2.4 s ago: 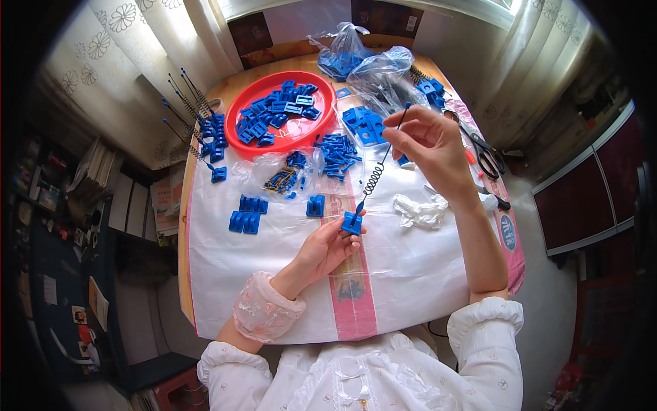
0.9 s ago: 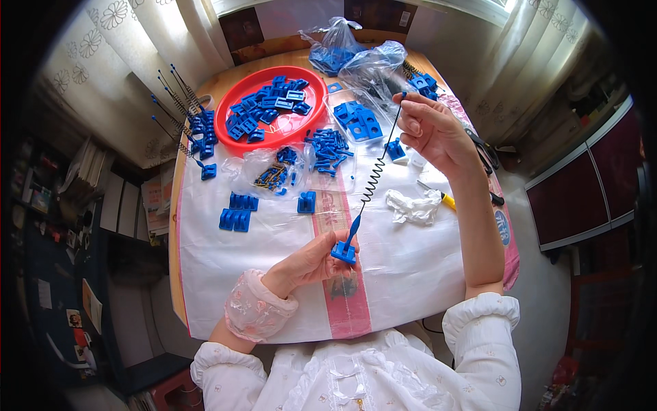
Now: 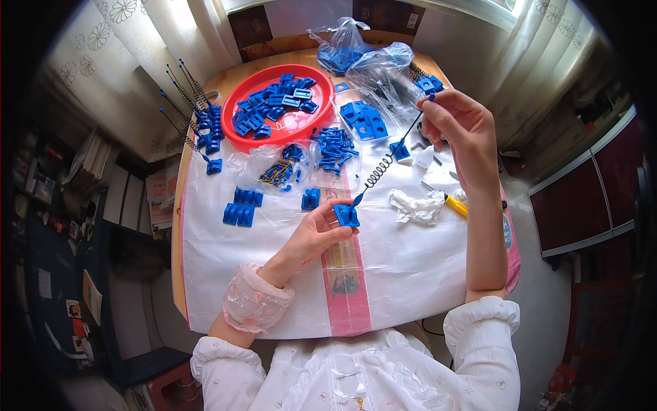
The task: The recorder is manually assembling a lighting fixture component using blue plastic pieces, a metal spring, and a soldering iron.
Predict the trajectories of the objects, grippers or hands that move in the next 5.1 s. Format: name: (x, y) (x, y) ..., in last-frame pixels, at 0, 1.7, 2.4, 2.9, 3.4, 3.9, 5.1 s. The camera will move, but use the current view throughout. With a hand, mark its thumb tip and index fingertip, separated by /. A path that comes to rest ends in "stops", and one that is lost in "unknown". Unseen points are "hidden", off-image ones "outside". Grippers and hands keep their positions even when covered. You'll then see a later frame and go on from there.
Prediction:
spring antenna with blue base: (376, 175) (174, 173) (189, 163) (188, 162) (187, 160) (189, 159) (194, 156)
left hand: (351, 230)/(352, 201) (207, 190)/(203, 179) (215, 183)/(209, 176) (214, 187)/(200, 178) (216, 179)/(204, 179) (210, 181)/(205, 176) (218, 185)/(205, 174)
right hand: (424, 105)/(419, 106) (411, 136)/(405, 108) (401, 143)/(393, 125) (391, 152)/(381, 145) (383, 165)/(373, 160) (382, 169)/(371, 164) (387, 172)/(377, 168)

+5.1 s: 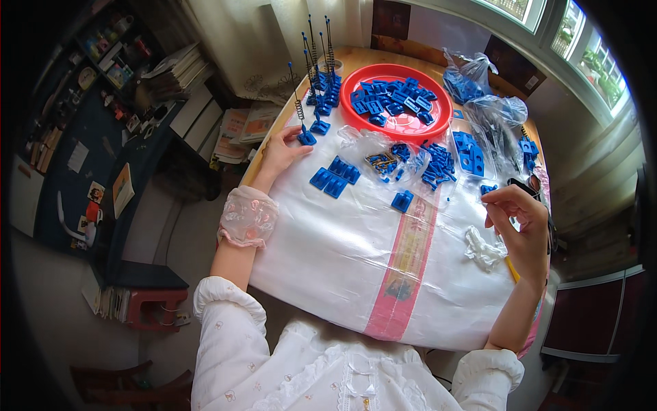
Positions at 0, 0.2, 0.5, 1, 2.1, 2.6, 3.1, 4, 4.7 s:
spring antenna with blue base: (300, 110) (301, 110) (296, 109) (296, 98) (299, 96) stops
left hand: (311, 147)/(302, 131) (313, 147)/(302, 133) (308, 143)/(301, 131) (304, 129)/(302, 115) (326, 111)/(315, 111) (322, 107)/(315, 108) (321, 105)/(315, 107) (349, 208)/(319, 210) (398, 257)/(371, 257)
right hand: (489, 209)/(485, 203) (489, 211)/(484, 204) (488, 211)/(483, 206) (485, 216)/(480, 209) (482, 216)/(479, 209) (479, 216)/(475, 210) (476, 218)/(474, 212) (456, 246)/(455, 248) (404, 329)/(408, 342)

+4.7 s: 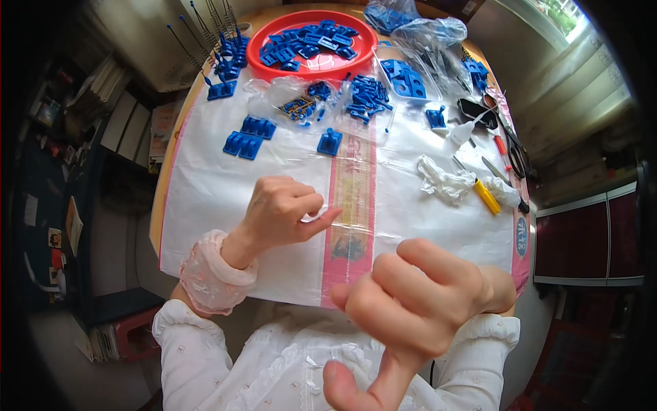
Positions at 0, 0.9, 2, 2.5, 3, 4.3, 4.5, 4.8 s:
black coiled spring wire: hidden hidden hidden hidden hidden (345, 147) (339, 154) (334, 154)
left hand: (336, 210)/(302, 218) (312, 179)/(288, 191) (321, 235)/(310, 230) (372, 222)/(357, 219) (361, 204)/(348, 206) (340, 157)/(347, 141) (348, 172)/(354, 155) (340, 162)/(343, 147)
right hand: (347, 308)/(349, 331) (370, 331)/(405, 323) (557, 95)/(558, 95) (472, 85)/(475, 84) (471, 81)/(474, 83) (395, 185)/(394, 188) (390, 185)/(391, 186) (391, 184)/(394, 181)

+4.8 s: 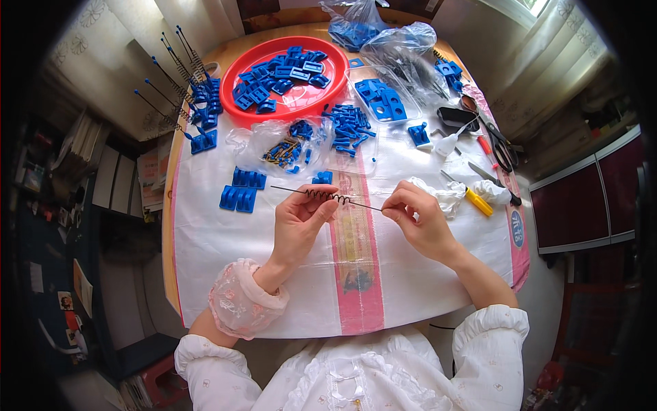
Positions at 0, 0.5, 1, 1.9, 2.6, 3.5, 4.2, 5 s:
black coiled spring wire: (327, 196) (307, 186) (320, 193) (331, 196) (328, 198) (323, 197) (314, 193) (307, 190)
small white glue bottle: (446, 145) (446, 145) (446, 145) (446, 145) (446, 145) (446, 145) (447, 143) (465, 153)
left hand: (335, 204)/(335, 187) (313, 189)/(317, 182) (325, 197)/(328, 189) (301, 191)/(327, 182) (291, 183)/(326, 191) (331, 200)/(333, 191) (321, 193)/(322, 187) (317, 190)/(317, 183)
right hand: (386, 212)/(389, 210) (401, 192)/(400, 186) (386, 210)/(389, 203) (393, 204)/(395, 203) (391, 214)/(392, 212) (392, 206)/(397, 196) (446, 148)/(454, 134) (455, 158)/(463, 152)

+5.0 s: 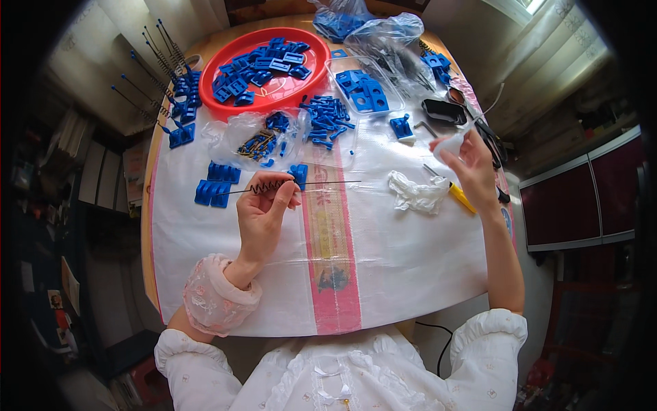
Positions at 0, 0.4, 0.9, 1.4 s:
black coiled spring wire: (279, 185) (265, 185) (269, 187) (271, 189)
small white glue bottle: (450, 147) (449, 181) (454, 185) (454, 187)
left hand: (290, 184)/(290, 177) (277, 184)/(276, 179) (280, 185)/(279, 182) (281, 187)/(281, 185)
right hand: (438, 152)/(447, 146) (441, 186)/(439, 173) (449, 188)/(448, 180) (450, 189)/(449, 182)

